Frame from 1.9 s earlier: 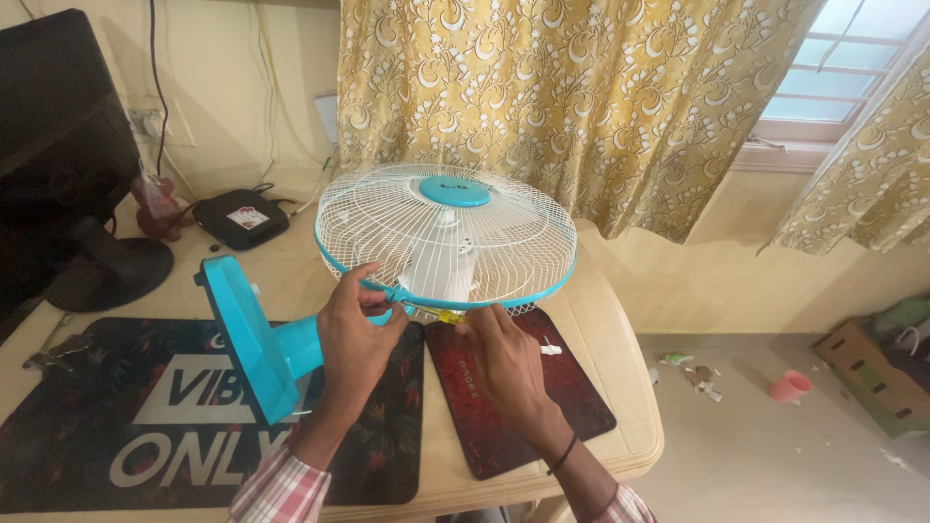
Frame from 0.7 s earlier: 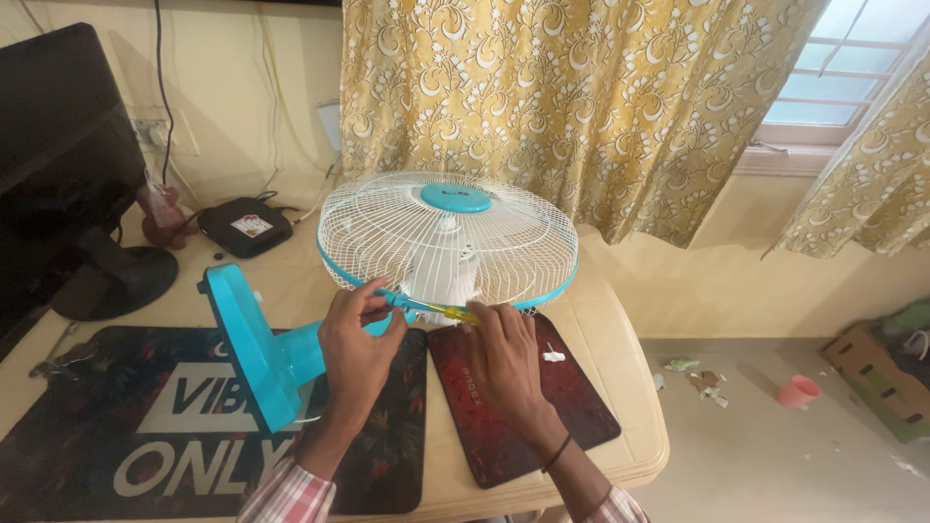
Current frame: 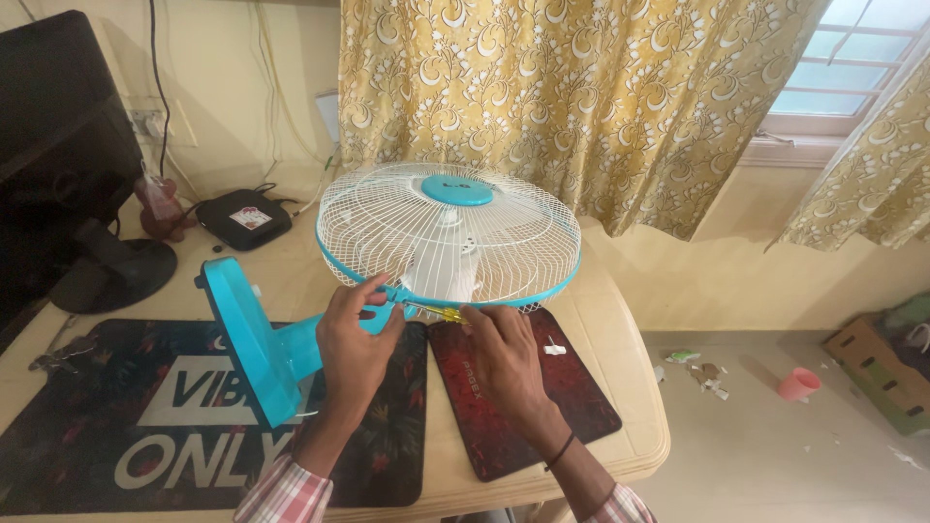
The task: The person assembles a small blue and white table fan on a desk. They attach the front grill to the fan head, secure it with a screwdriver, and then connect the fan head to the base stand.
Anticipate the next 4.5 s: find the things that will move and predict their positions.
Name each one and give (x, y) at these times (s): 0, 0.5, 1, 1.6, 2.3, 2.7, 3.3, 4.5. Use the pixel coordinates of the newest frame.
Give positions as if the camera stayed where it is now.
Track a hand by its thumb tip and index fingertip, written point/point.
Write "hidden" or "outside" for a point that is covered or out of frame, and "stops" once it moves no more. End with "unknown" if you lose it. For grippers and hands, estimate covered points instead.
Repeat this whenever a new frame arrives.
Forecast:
yellow-handled screwdriver: (450, 314) (447, 323) (449, 318) (453, 327) (447, 327) (451, 319) (443, 330) (451, 337)
left hand: (400, 308)/(386, 273) (402, 308)/(382, 268) (402, 311)/(383, 268) (405, 313)/(402, 291) (404, 314)/(401, 295) stops
right hand: (475, 333)/(467, 308) (466, 327)/(471, 320) (466, 338)/(470, 323) (457, 339)/(472, 325) (452, 332)/(472, 324) (462, 331)/(460, 316) (453, 337)/(460, 326) (460, 346)/(468, 332)

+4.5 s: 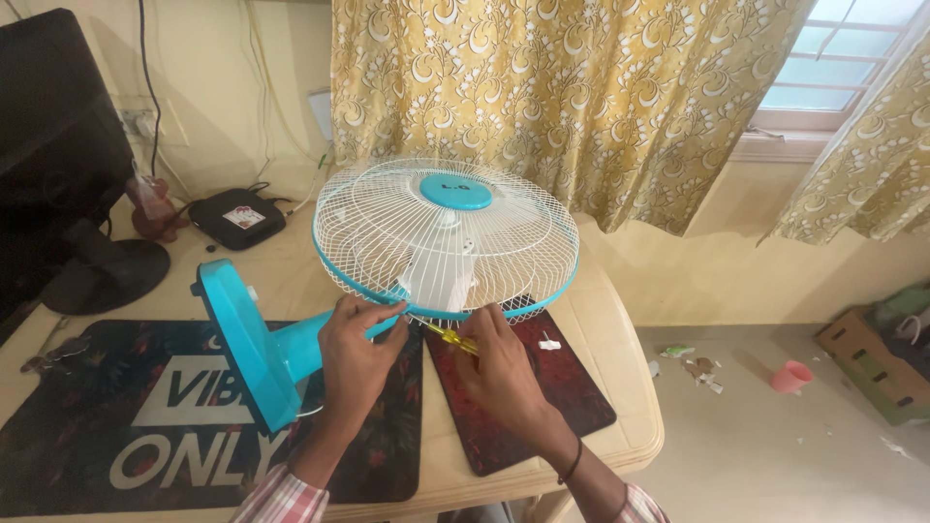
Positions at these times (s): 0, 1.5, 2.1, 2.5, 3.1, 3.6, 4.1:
yellow-handled screwdriver: (450, 337) (444, 331) (442, 325) (440, 323) (433, 325) stops
left hand: (404, 322)/(401, 300) (392, 317)/(381, 286) (393, 317)/(386, 293) (385, 311)/(374, 296) (389, 311)/(391, 290) (384, 317)/(388, 294) (384, 318)/(388, 295)
right hand: (459, 346)/(467, 332) (451, 343)/(453, 331) (450, 338)/(452, 322) (449, 337)/(449, 322) (449, 341)/(443, 325) (438, 328)/(444, 334) (433, 346)/(441, 338)

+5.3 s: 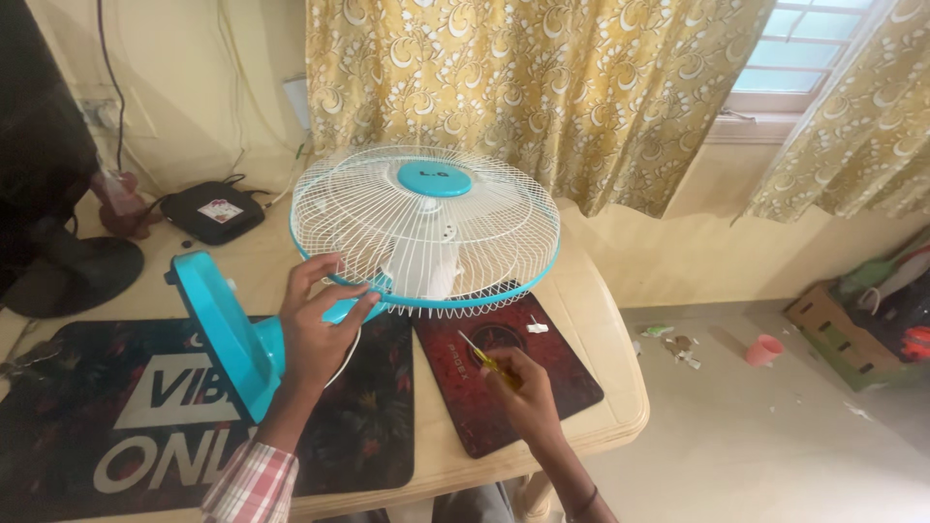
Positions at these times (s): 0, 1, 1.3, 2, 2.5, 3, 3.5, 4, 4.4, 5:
yellow-handled screwdriver: (487, 360) (556, 285) (556, 285) (544, 325) (476, 359) (471, 361) (477, 370) stops
small white wing screw: (538, 327) (538, 327) (538, 327) (538, 327) (538, 327) (538, 327) (533, 336) (494, 335) (496, 330) (567, 284)
left hand: (376, 298)/(363, 286) (368, 310)/(359, 297) (363, 308)/(349, 286) (368, 325)/(337, 285) (382, 312)/(362, 292) (384, 320)/(364, 293) (381, 322)/(360, 295) (373, 323)/(357, 297) (365, 321)/(357, 300) (363, 320)/(352, 308)
right hand: (485, 371)/(486, 362) (536, 275)/(542, 270) (531, 284)/(541, 271) (524, 314)/(537, 301) (488, 371)/(481, 353) (502, 358)/(501, 342) (534, 350)/(541, 332) (503, 330)/(510, 334) (522, 305)/(495, 315) (559, 261)/(549, 260)

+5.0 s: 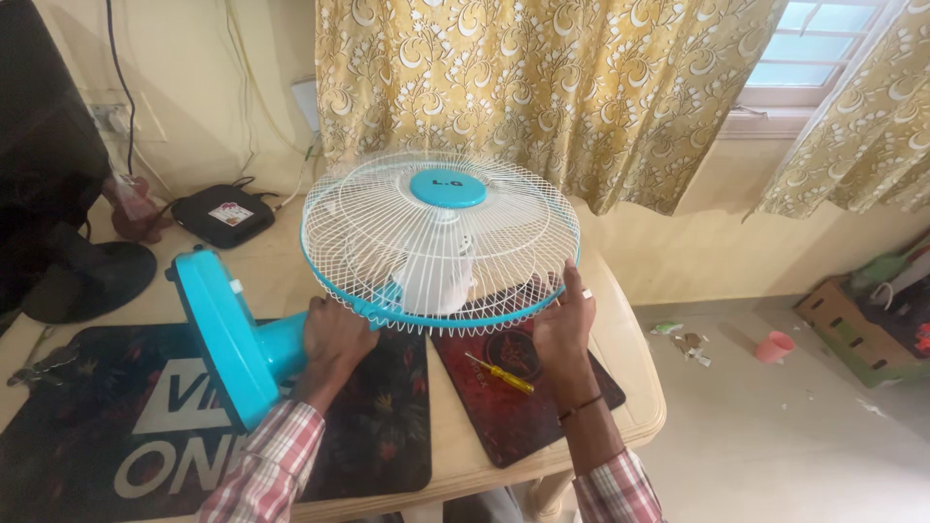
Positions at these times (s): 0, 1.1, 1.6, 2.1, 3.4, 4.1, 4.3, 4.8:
small white wing screw: (586, 293) (616, 266) (605, 259) (545, 214) (450, 329) (398, 307) (399, 309) (391, 312)
left hand: (371, 327)/(360, 315) (388, 354)/(385, 304) (386, 349)/(380, 308) (384, 348)/(377, 308) stops
right hand: (573, 264)/(561, 262) (580, 242)/(591, 255) (571, 242)/(590, 251) (517, 207)/(545, 175) (448, 343)/(441, 322) (407, 313)/(400, 299) (405, 315)/(401, 303) (400, 321)/(394, 307)

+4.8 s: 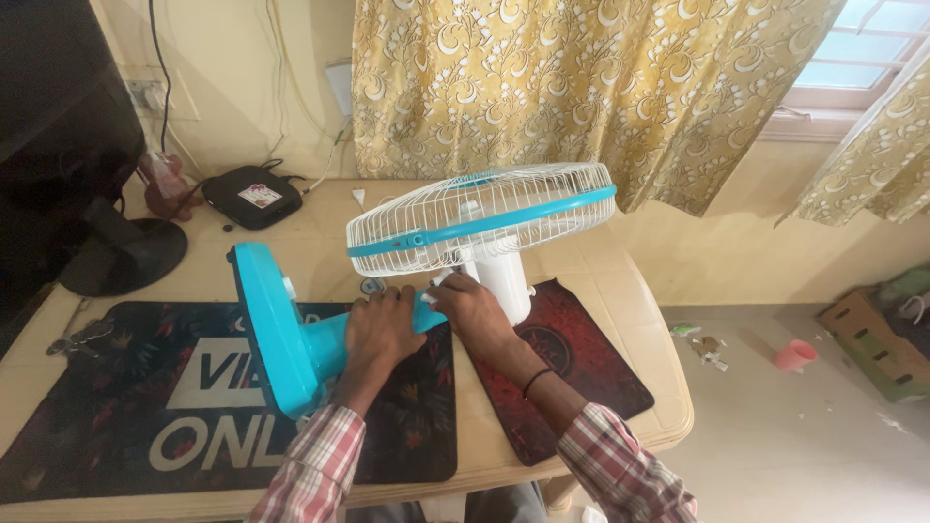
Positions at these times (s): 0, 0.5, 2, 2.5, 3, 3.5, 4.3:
right hand: (435, 307)/(430, 294) (431, 294)/(431, 292) (424, 287)/(431, 283) (450, 314)/(415, 295) (429, 302)/(423, 288) (445, 294)/(448, 282) (420, 300)/(431, 300)

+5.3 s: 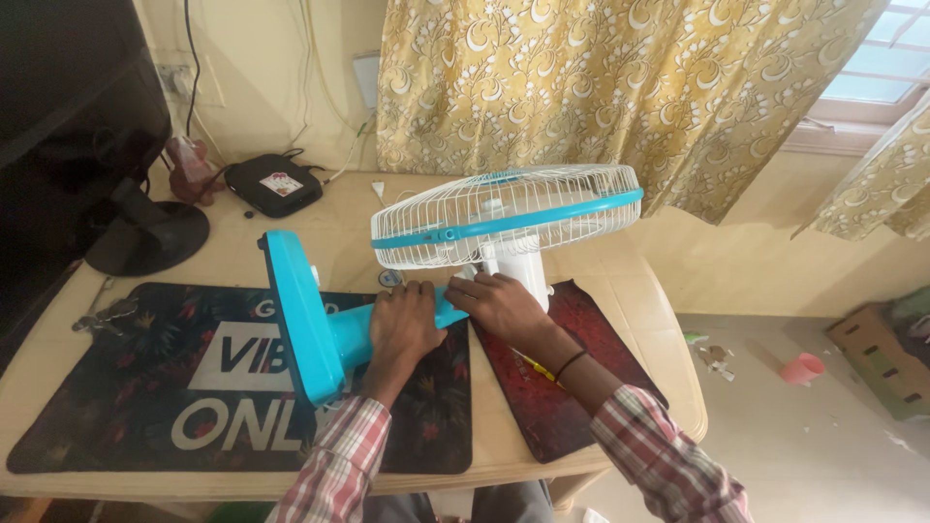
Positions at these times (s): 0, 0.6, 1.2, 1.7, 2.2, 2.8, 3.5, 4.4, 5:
right hand: (471, 311)/(452, 295) (450, 283)/(461, 275) (474, 317)/(452, 302) (444, 294)/(455, 296) (452, 285)/(456, 276) (471, 306)/(452, 292) (452, 281)/(457, 277) (445, 290)/(456, 293) (473, 294)/(475, 287)

